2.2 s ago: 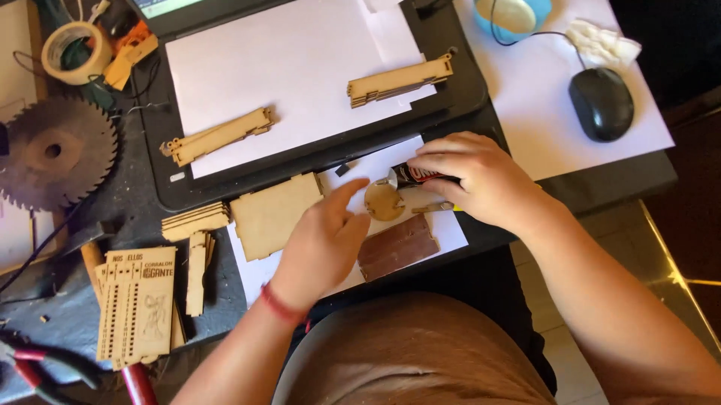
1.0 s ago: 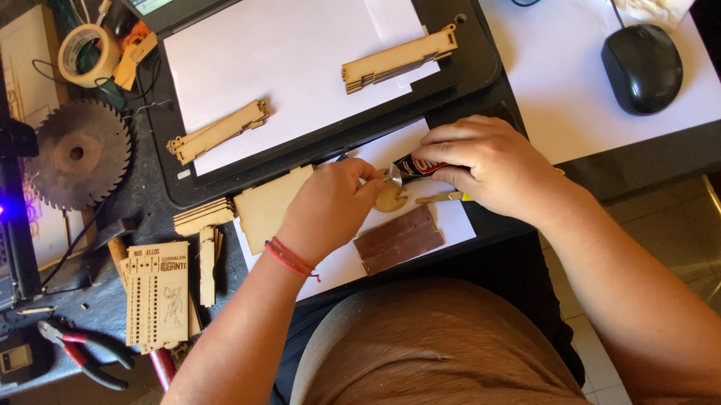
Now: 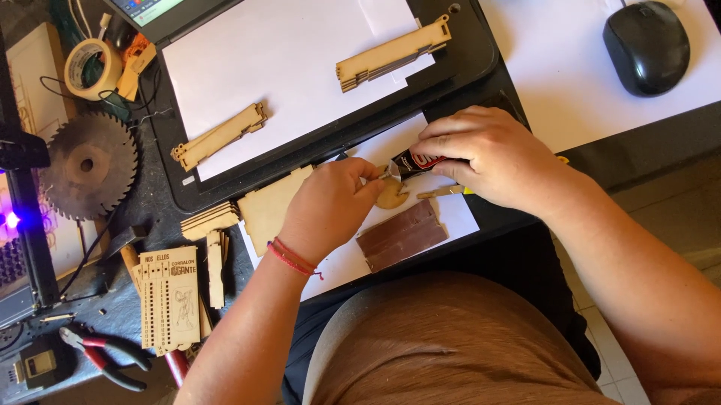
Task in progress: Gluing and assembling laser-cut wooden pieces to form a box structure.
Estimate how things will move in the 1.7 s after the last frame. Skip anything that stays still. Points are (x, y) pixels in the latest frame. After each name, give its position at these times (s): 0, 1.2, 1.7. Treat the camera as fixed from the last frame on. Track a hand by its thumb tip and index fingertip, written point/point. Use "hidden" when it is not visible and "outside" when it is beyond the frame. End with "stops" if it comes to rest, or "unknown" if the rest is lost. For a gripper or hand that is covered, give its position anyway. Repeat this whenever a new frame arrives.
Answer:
left hand: (374, 180)/(376, 180) (351, 206)/(354, 193) (370, 195)/(375, 192)

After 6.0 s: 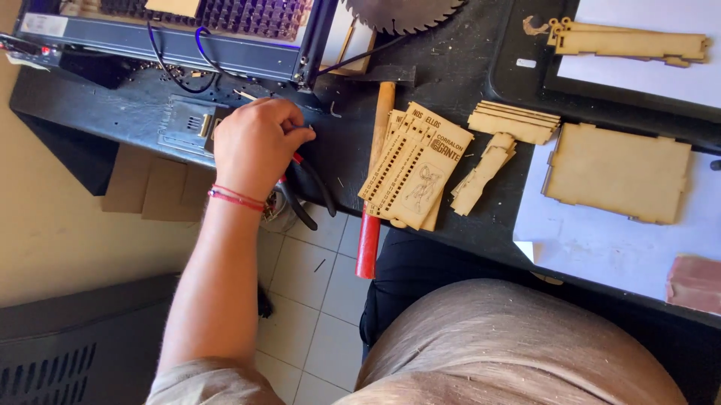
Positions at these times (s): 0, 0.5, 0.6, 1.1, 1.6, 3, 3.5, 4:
small glue-coated pin: hidden hidden hidden hidden hidden (597, 339) (667, 295) (631, 322)
left hand: (309, 134)/(298, 126) (308, 136)/(305, 134) (309, 138)/(304, 129) (299, 138)/(295, 140) (539, 282)/(539, 266) (605, 357)/(597, 300) (548, 355)/(545, 293) (616, 317)/(620, 306)

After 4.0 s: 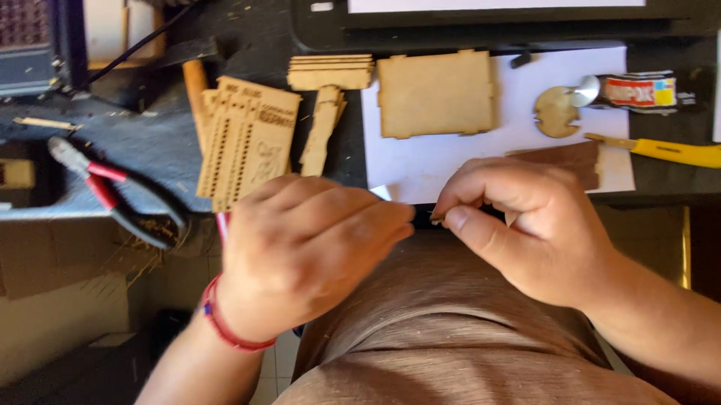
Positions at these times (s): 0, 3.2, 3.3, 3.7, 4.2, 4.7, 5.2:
left hand: (401, 224)/(401, 212) (204, 318)/(206, 326) (239, 316)/(244, 314) (341, 286)/(342, 285) (525, 265)/(486, 270) (587, 205)/(590, 145) (585, 202)/(585, 138)

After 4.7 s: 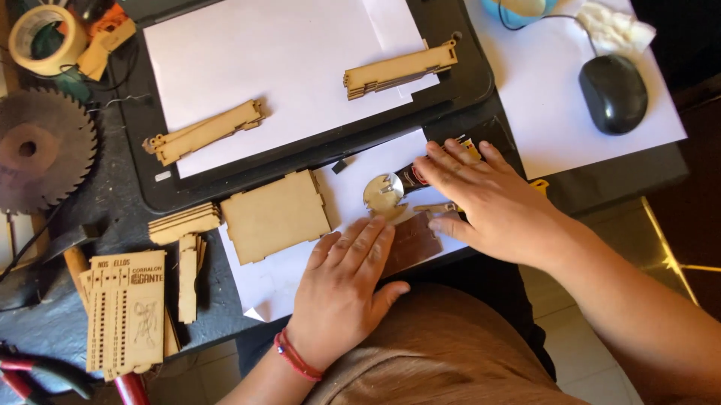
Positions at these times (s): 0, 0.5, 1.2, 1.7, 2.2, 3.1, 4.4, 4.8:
reddish-brown sandpaper piece: (408, 244) (408, 244) (408, 244) (408, 244) (408, 244) (408, 244) (375, 268) (350, 282)
yellow utility knife: (536, 187) (536, 187) (536, 187) (475, 208) (477, 220) (485, 224) stops
thin wooden stick: hidden hidden hidden (435, 210) (448, 209) (441, 202) (486, 209) (455, 223)
left hand: (406, 282)/(390, 230) (413, 274)/(392, 221) (406, 285)/(389, 230) (384, 281)/(374, 241) (340, 318)/(347, 306) (389, 342)/(380, 325) (371, 302)/(367, 270) (276, 332)/(265, 338)
right hand: (429, 220)/(420, 157) (417, 238)/(425, 152) (411, 233)/(431, 151) (479, 214)/(479, 196) (480, 219)/(479, 211) (473, 193)/(476, 200) (513, 210)/(513, 201) (478, 220)/(484, 217)

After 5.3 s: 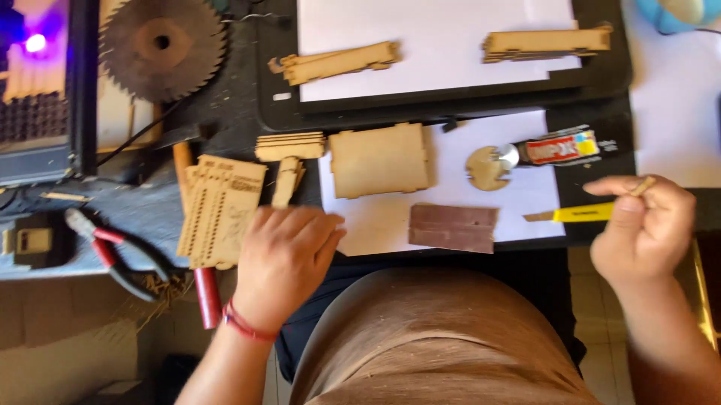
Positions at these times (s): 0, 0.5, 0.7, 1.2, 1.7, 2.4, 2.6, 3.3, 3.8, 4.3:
reddish-brown sandpaper piece: (453, 227) (465, 222) (464, 220) (473, 240) (479, 257) (529, 211) (644, 151) (600, 103) stops
thin wooden stick: (640, 188) (501, 282) (498, 281) (541, 297) (560, 312) (608, 289) hidden hidden hidden hidden
tabbed rectangular wooden panel: (379, 160) (379, 160) (384, 155) (381, 152) (296, 125) (212, 92) (206, 94) (204, 87) (329, 184) (408, 216)
stack of tabbed wooden panels: (379, 162) (379, 162) (384, 157) (381, 155) (293, 131) (213, 94) (210, 95) (210, 103) stops
left hand: (342, 227)/(336, 221) (355, 194)/(354, 175) (362, 188)/(363, 179) (373, 173)/(402, 149) (248, 152)/(280, 120) (186, 136)/(211, 102) (203, 132)/(211, 100) (167, 97)/(173, 96) (263, 169)/(272, 159) (380, 185)/(396, 185)
right hand: (627, 196)/(625, 189) (505, 249)/(499, 231) (507, 241)/(495, 239) (523, 248)/(524, 249) (535, 255)/(532, 256) (587, 236)/(581, 235) (664, 175)/(660, 180) (625, 92)/(623, 81) (549, 203)/(526, 180) (465, 242)/(457, 258)

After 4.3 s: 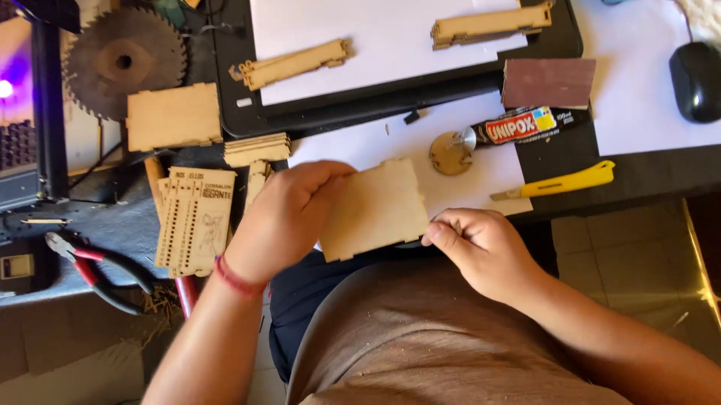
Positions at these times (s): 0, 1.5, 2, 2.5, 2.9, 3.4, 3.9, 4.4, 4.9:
thin wooden stick: hidden (479, 166) (479, 169) (480, 166) (477, 163) (480, 164) (487, 145) (509, 107) (509, 116)
left hand: (337, 180)/(356, 179) (454, 178)/(428, 142) (453, 176)/(428, 140) (475, 171)/(485, 109) (466, 181)/(487, 129) (459, 189)/(485, 120) (387, 182)/(378, 128) (308, 230)/(290, 181) (308, 244)/(292, 198)
right hand: (429, 229)/(425, 245) (489, 180)/(490, 176) (484, 180)/(484, 171) (484, 171)/(484, 169) (489, 174)/(485, 165) (491, 173)/(491, 169) (505, 161)/(502, 151) (535, 128)/(523, 131) (528, 135)/(532, 125)

